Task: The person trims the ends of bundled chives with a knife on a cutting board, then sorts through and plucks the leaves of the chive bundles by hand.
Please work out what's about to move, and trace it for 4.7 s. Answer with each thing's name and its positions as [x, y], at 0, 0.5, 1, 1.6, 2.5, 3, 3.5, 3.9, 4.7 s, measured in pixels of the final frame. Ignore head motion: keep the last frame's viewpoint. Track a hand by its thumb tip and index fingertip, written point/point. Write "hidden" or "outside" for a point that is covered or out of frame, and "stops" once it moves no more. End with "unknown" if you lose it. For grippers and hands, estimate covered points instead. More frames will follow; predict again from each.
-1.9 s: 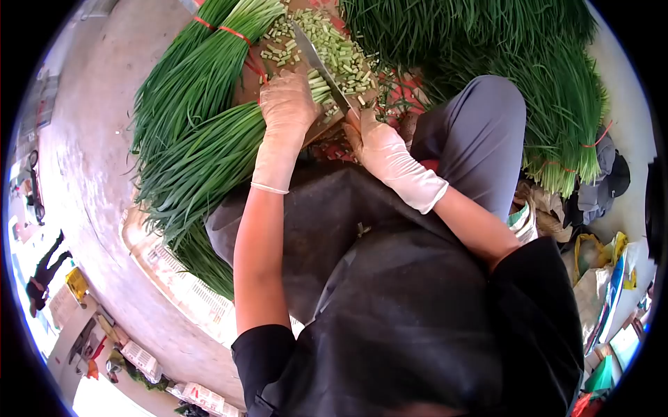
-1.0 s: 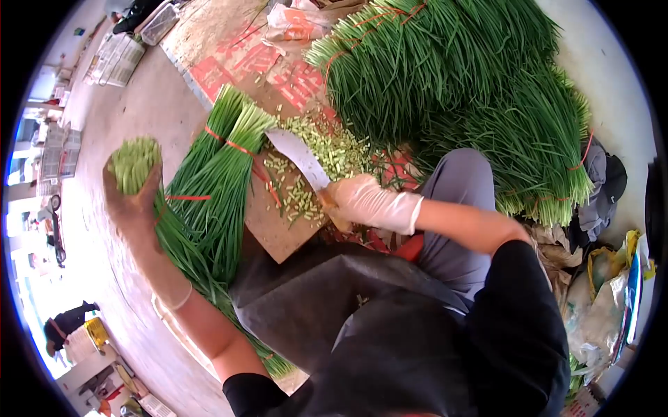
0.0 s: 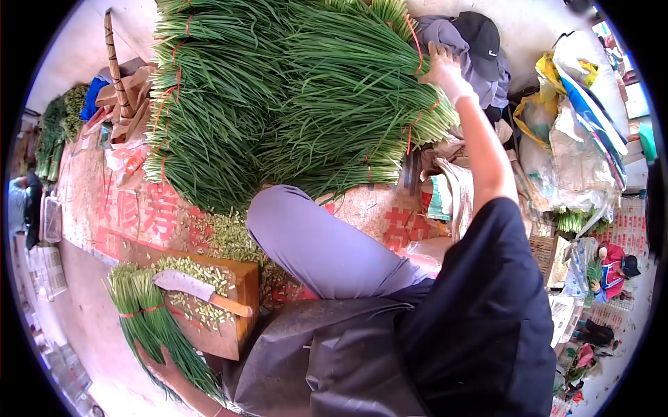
knife with wooden handle: [202, 291] [202, 291] [202, 291] [194, 259] [189, 279] [190, 289] [187, 287] [192, 285] hidden
chive bundle with red tie: [371, 50] [365, 53] outside [198, 359] [195, 347] [196, 348] [196, 349] [197, 369] outside
left hand: [159, 346]/[135, 341] [190, 332]/[139, 322] outside [202, 332]/[167, 338] [208, 297]/[180, 294] [205, 295]/[188, 296] [204, 294]/[187, 294] [206, 321]/[179, 315] outside
right hand: [423, 78]/[428, 42] [429, 9]/outside [142, 373]/[128, 360] [219, 280]/[208, 257] [220, 292]/[218, 279] [223, 297]/[225, 284] [213, 297]/[220, 286] [215, 296]/[220, 285] unknown

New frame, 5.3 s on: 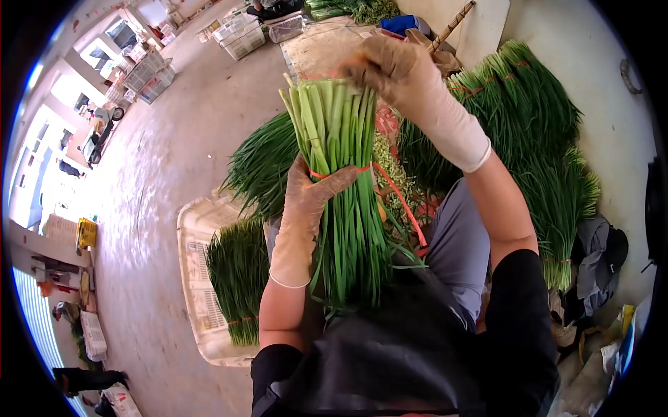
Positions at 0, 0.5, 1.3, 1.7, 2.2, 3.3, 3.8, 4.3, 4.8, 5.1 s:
chive bundle with red tie: [344, 203] [335, 199] [348, 150] [311, 178] [278, 220] [308, 259] [309, 267] [310, 266] [314, 265] [321, 268]
left hand: [356, 170]/[336, 143] [348, 160]/[315, 133] [340, 186]/[360, 145] [308, 182]/[308, 167] [256, 216]/[259, 207] [281, 276]/[280, 268] [282, 284]/[281, 275] [287, 283]/[284, 275] [296, 287]/[293, 280] [299, 289]/[299, 283]
right hand: [350, 71]/[347, 64] [325, 143]/[333, 105] [381, 153]/[358, 138] [322, 217]/[346, 143] [360, 205]/[354, 187] [384, 182]/[378, 169] [381, 200]/[371, 183] [364, 222]/[365, 214] [366, 217]/[368, 212] [357, 190]/[347, 178]

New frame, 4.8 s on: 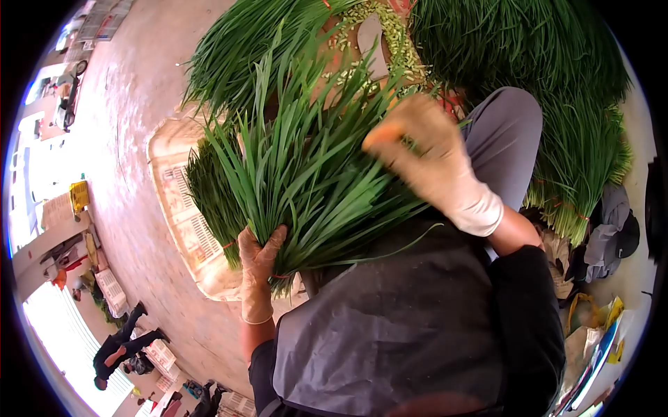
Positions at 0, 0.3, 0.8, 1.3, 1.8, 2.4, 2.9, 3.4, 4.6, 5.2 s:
chive bundle with red tie: [303, 193] [312, 197] [320, 198] [338, 196] [334, 196] [336, 198] [334, 213] [320, 207] [317, 210] [313, 207]
left hand: [282, 229]/[277, 217] [286, 232]/[285, 221] [292, 234]/[291, 223] [304, 240]/[295, 223] [299, 244]/[292, 228] [301, 246]/[294, 230] [302, 242]/[294, 225] [292, 233]/[294, 222] [296, 231]/[297, 218] [299, 228]/[299, 215]
right hand: [381, 140]/[385, 133] [366, 93]/[347, 74] [388, 77]/[378, 53] [351, 78]/[337, 64] [406, 34]/[382, 5] [342, 85]/[315, 77] [299, 163]/[292, 141] [341, 158]/[332, 145] [328, 174]/[324, 162] [325, 186]/[320, 172]

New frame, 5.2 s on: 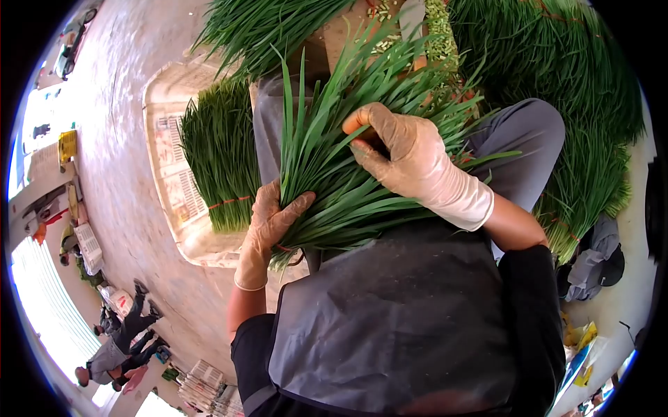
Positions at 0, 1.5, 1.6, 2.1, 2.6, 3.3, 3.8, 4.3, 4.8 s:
chive bundle with red tie: [329, 172] [311, 153] [315, 152] [316, 152] [312, 151] [314, 151] [317, 151] [330, 137] [330, 144]
left hand: [311, 193]/[310, 179] [267, 177]/[270, 163] [269, 176]/[271, 162] [272, 182]/[276, 167] [273, 181]/[274, 167] [276, 172]/[275, 159] [276, 171]/[277, 159] [303, 175]/[269, 135] [288, 151]/[284, 136]
right hand: [358, 149]/[356, 133] [435, 82]/[432, 61] [418, 86]/[415, 64] [430, 53]/[428, 36] [378, 142]/[382, 127] [423, 163]/[423, 131] [450, 153]/[452, 119] [370, 177]/[357, 158] [464, 137]/[449, 112]

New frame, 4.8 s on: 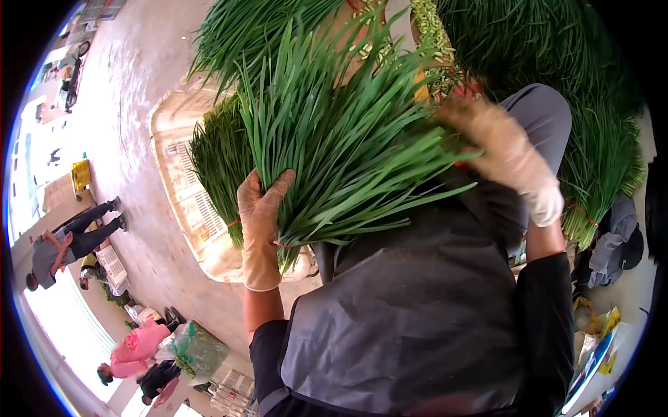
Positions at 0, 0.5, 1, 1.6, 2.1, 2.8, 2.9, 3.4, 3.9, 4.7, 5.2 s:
chive bundle with red tie: [329, 162] [330, 172] [336, 176] [341, 172] [338, 162] [341, 162] [339, 162] [268, 145] [318, 151] [315, 153] [319, 157]
left hand: [288, 174]/[283, 158] [301, 181]/[297, 166] [309, 184]/[302, 168] [309, 184]/[303, 170] [301, 179]/[296, 163] [300, 177]/[291, 160] [299, 207]/[273, 155] [263, 228]/[263, 194] [300, 182]/[290, 159] [269, 158]/[270, 149] unknown
right hand: [463, 138]/[444, 115] [339, 115]/[334, 97] [373, 152]/[368, 139] [383, 63]/[364, 49] [417, 128]/[423, 112] [430, 84]/[429, 70] [462, 70]/[464, 45] [410, 143]/[396, 113] [344, 139]/[334, 122] [413, 135]/[401, 110] [439, 82]/[428, 45]

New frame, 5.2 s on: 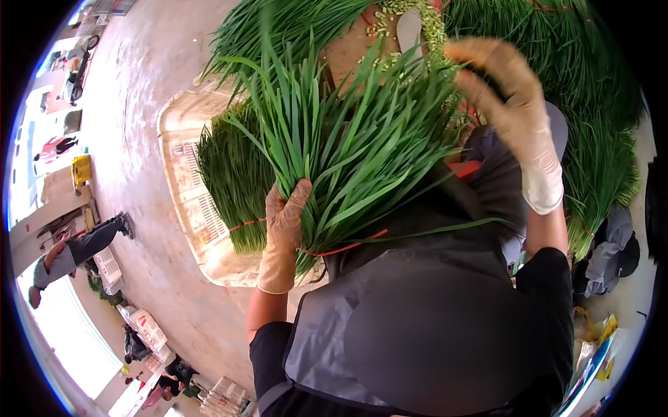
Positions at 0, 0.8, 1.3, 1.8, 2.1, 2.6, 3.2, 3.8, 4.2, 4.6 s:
chive bundle with red tie: [334, 163] [343, 169] [347, 167] [345, 167] [349, 171] [272, 140] [234, 108] hidden outside outside
right hand: [454, 97]/[445, 64] [433, 24]/[424, 15] [416, 61]/[405, 47] [292, 46]/[280, 24] outside [334, 230]/[316, 196] [264, 198]/[241, 137] [319, 83]/outside unknown

